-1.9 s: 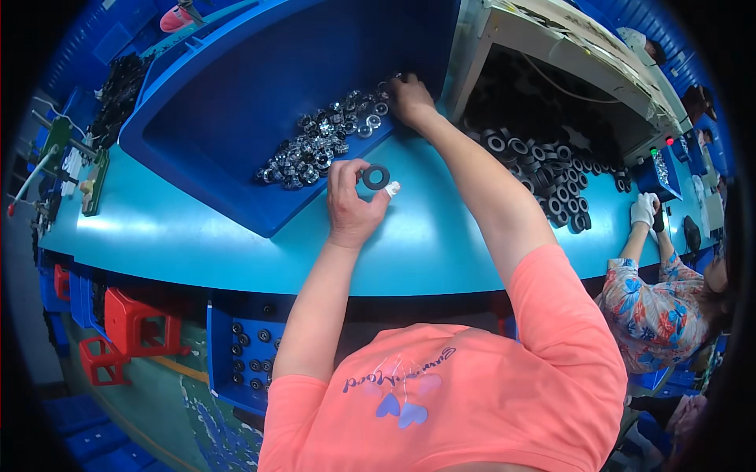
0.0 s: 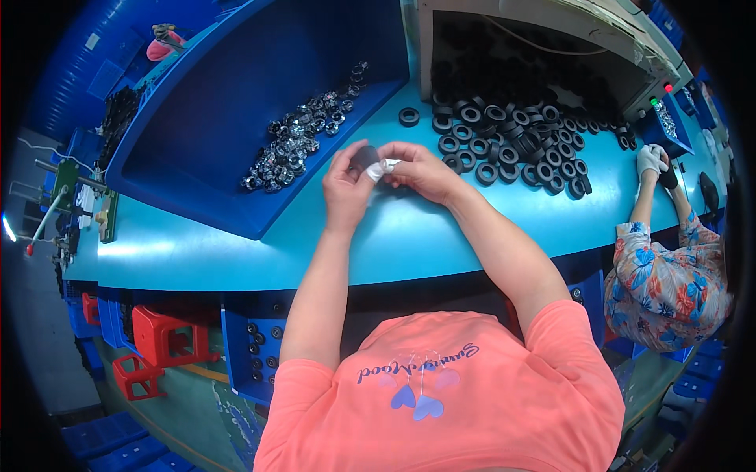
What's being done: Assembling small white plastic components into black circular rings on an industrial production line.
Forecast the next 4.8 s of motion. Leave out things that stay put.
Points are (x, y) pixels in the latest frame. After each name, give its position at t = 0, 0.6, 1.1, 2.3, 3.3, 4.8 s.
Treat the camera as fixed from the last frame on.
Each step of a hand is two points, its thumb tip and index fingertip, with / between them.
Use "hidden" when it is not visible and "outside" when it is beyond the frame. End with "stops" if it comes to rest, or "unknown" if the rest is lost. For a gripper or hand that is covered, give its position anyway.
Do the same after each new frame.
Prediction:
shiny chrome hub: hidden (379, 152) (375, 155) (366, 170) (366, 160) (375, 161)
left hand: (378, 166)/(366, 144) (351, 167)/(355, 142) (365, 171)/(364, 143) (371, 168)/(373, 157) (374, 167)/(361, 140) (388, 176)/(376, 151)
right hand: (386, 170)/(375, 161) (381, 164)/(376, 143) (381, 167)/(376, 149) (383, 175)/(371, 153) (380, 164)/(374, 152) (386, 160)/(377, 157)

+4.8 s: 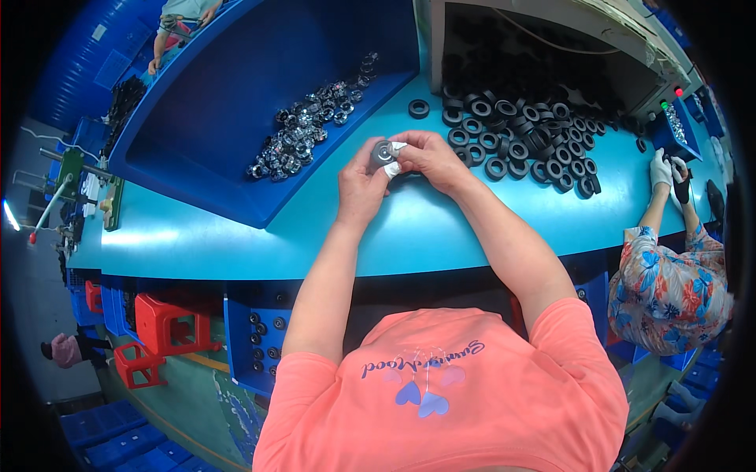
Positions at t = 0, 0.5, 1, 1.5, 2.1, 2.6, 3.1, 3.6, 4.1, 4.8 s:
black rubber ring: (384, 152) (381, 152) (381, 154) (380, 158) (386, 155) (373, 153) (376, 150) (293, 246) hidden hidden
shiny chrome hub: (384, 152) (382, 152) (383, 154) (380, 158) (386, 155) (373, 154) (376, 150) (293, 246) hidden hidden
black rubber ring: (418, 109) (418, 109) (418, 109) (418, 109) (418, 109) (418, 109) (418, 109) (418, 109) (415, 108) (391, 275)
left hand: (396, 167)/(385, 142) (394, 167)/(380, 141) (385, 161)/(378, 144) (385, 163)/(379, 144) (398, 169)/(385, 143) (356, 145)/(381, 154) (383, 161)/(374, 136) (295, 242)/(286, 223) (291, 273)/(285, 253) (380, 276)/(394, 245)
right hand: (395, 151)/(386, 148) (393, 147)/(384, 145) (392, 144)/(385, 143) (394, 144)/(386, 143) (396, 141)/(387, 144) (386, 164)/(375, 143) (392, 154)/(377, 144) (386, 161)/(380, 150) (424, 117)/(420, 110) (407, 286)/(404, 277)

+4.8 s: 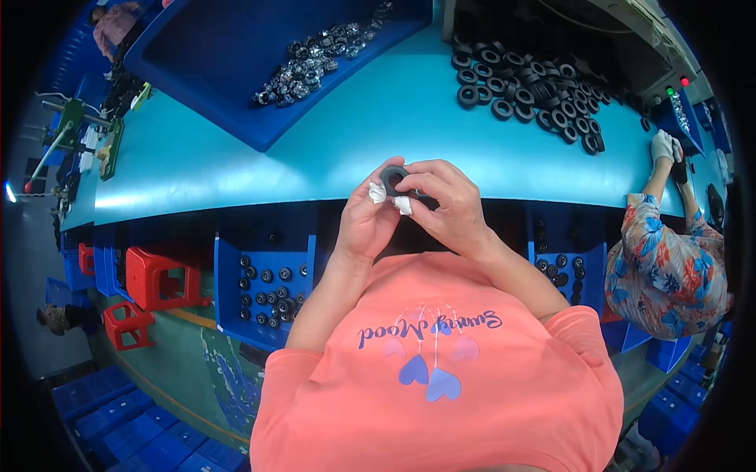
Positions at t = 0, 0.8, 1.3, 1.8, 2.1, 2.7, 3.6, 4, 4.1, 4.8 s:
black rubber ring: (395, 181) (398, 253) (393, 246) (369, 231) (347, 231) (366, 222) (323, 171) (323, 176) (329, 176) (362, 143)
left hand: (382, 186)/(398, 160) (379, 244)/(400, 219) (375, 240)/(394, 217) (365, 233)/(378, 216) (347, 235)/(357, 225) (358, 228)/(366, 220) (321, 182)/(329, 156) (311, 191)/(332, 158) (316, 189)/(337, 157) (345, 158)/(361, 129)
right hand: (409, 200)/(407, 186) (413, 262)/(416, 246) (405, 257)/(407, 233) (380, 239)/(375, 237) (365, 220)/(356, 233) (383, 209)/(371, 225) (344, 96)/(343, 86) (329, 72)/(327, 61) (335, 69)/(328, 58) (390, 130)/(378, 110)

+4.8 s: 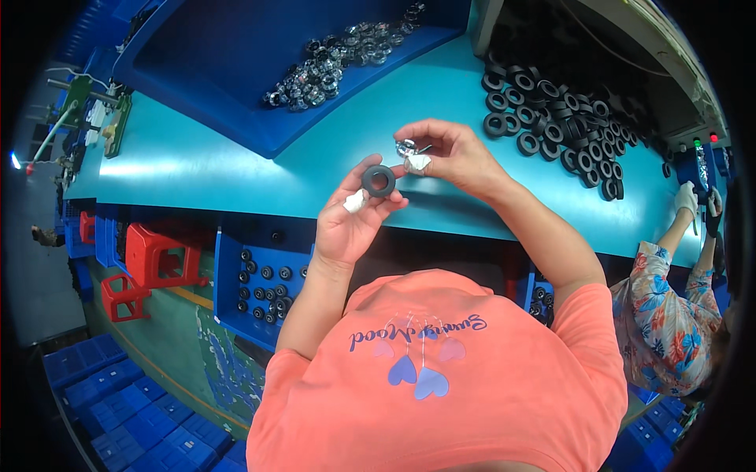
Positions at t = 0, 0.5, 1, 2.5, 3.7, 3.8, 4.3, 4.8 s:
black rubber ring: (378, 181) (395, 149) (398, 153) (396, 155) (410, 141) (414, 142) hidden hidden
left hand: (358, 191)/(377, 156) (381, 158)/(394, 129) (390, 168)/(397, 133) (397, 155)/(399, 138) (420, 153)/(416, 121) (420, 154)/(418, 121) (406, 155)/(426, 126) (424, 148)/(427, 123)
right hand: (409, 164)/(398, 137) (413, 163)/(414, 141) (406, 168)/(406, 146) (411, 169)/(404, 148) (415, 146)/(411, 132) (417, 147)/(413, 131) (423, 150)/(420, 135) (425, 139)/(420, 131)

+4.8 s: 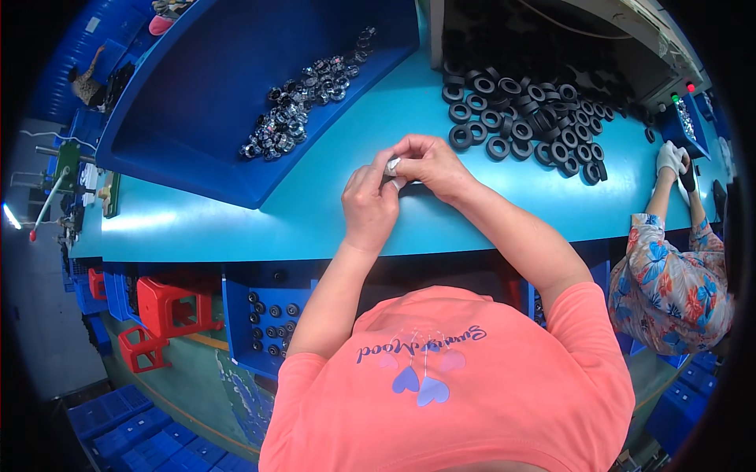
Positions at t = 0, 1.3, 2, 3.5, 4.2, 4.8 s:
black rubber ring: hidden (382, 165) (383, 167) (378, 169) (317, 219) hidden
shiny chrome hub: hidden (383, 165) (386, 167) (378, 173) (317, 217) hidden
left hand: (394, 175)/(391, 151) (396, 180)/(379, 147) (396, 183)/(382, 148) (380, 178)/(375, 162) (315, 214)/(308, 196) (364, 200)/(370, 191)
right hand: (392, 168)/(387, 160) (397, 149)/(386, 151) (394, 157)/(386, 156) (388, 174)/(380, 165) (399, 169)/(386, 160) (466, 19)/(472, 5)

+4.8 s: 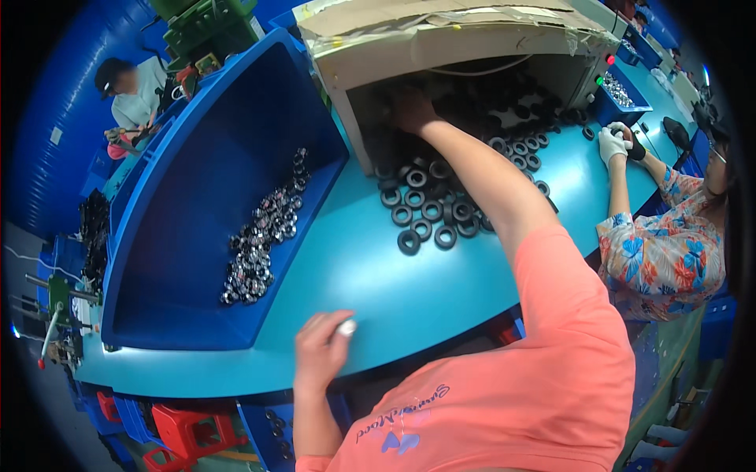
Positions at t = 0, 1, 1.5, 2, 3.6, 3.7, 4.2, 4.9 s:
shiny chrome hub: hidden hidden hidden hidden (332, 227) (333, 236) (343, 267) (345, 261)
left hand: (341, 325)/(344, 316) (369, 283)/(374, 276) (370, 281)/(377, 273) (365, 278)/(369, 266) (290, 267)/(307, 246) (290, 267)/(306, 246) (337, 271)/(314, 253) (342, 272)/(318, 249)
right hand: (390, 108)/(393, 90) (369, 90)/(375, 68) (421, 155)/(409, 140) (420, 173)/(404, 169) (332, 228)/(325, 226) (335, 235)/(327, 234) (338, 264)/(334, 267) (343, 259)/(336, 261)

